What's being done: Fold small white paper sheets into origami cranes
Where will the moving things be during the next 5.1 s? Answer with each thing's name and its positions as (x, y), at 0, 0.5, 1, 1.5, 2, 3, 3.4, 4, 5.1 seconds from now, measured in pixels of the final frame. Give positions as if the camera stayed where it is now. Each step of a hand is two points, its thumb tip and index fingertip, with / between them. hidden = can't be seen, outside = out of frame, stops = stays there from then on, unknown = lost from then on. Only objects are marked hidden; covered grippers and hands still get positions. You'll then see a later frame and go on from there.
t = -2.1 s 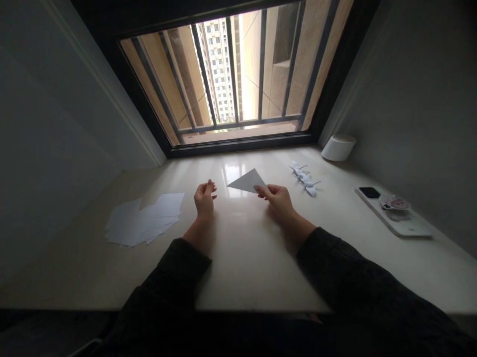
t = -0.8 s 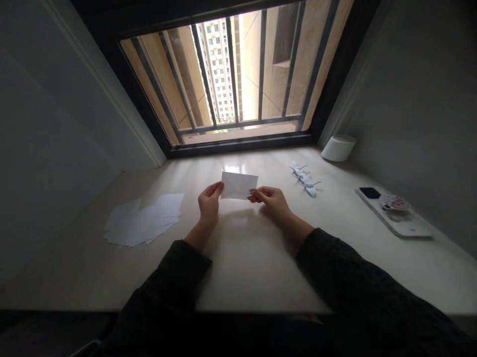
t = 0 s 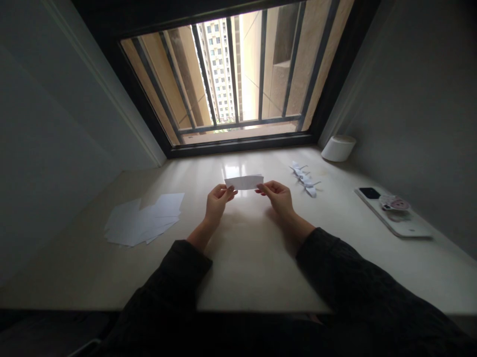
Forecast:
right hand: (258, 185)/(261, 188) (258, 187)/(264, 186) (259, 187)/(265, 185) (260, 186)/(266, 185) (259, 184)/(265, 180) (246, 195)/(246, 198) (248, 193)/(249, 197) (255, 188)/(255, 192) (248, 195)/(250, 201)

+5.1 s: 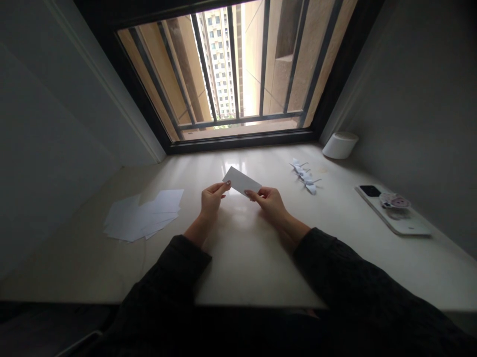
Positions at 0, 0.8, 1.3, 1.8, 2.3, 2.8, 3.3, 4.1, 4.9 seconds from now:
small white paper sheet: (242, 182) (242, 184) (241, 189) (241, 192) (239, 187) (239, 186) (243, 189) (244, 188) (241, 182)
left hand: (232, 183)/(231, 185) (228, 183)/(228, 187) (232, 185)/(229, 174) (238, 190)/(237, 187) (236, 186)/(234, 187) (240, 190)/(236, 190) (244, 195)/(240, 184) (232, 185)/(231, 188) (226, 181)/(224, 178)
right hand: (247, 192)/(249, 198) (247, 192)/(249, 198) (246, 195)/(252, 201) (249, 191)/(255, 199) (248, 191)/(252, 182) (242, 199)/(244, 182) (241, 205)/(245, 183) (258, 185)/(262, 171) (250, 190)/(251, 189)

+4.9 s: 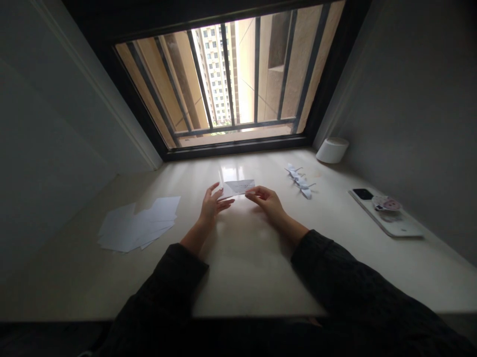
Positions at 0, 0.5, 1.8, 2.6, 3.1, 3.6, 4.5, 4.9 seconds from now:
small white paper sheet: (238, 188) (241, 186) (241, 189) (244, 187) (249, 187) (243, 186) (238, 185) (237, 186)
left hand: (224, 188)/(221, 184) (232, 192)/(227, 195) (230, 192)/(230, 193) (237, 196)/(233, 199) (240, 196)/(236, 201) (235, 194)/(232, 199) (237, 196)/(235, 193) (236, 194)/(236, 197)
right hand: (247, 196)/(248, 194) (250, 192)/(253, 195) (254, 190)/(257, 188) (257, 186)/(262, 180) (242, 199)/(243, 203) (251, 191)/(253, 195) (248, 194)/(246, 198) (248, 194)/(246, 198)

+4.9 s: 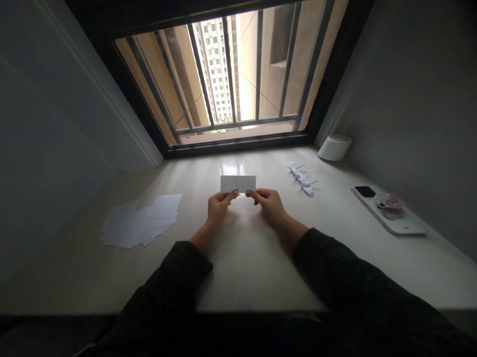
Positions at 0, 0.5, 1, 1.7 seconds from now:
left hand: (237, 191)/(237, 194) (231, 189)/(235, 192) (220, 184)/(221, 177) (231, 190)/(230, 189)
right hand: (249, 191)/(247, 195) (254, 187)/(252, 193) (253, 187)/(252, 194) (251, 191)/(257, 175)

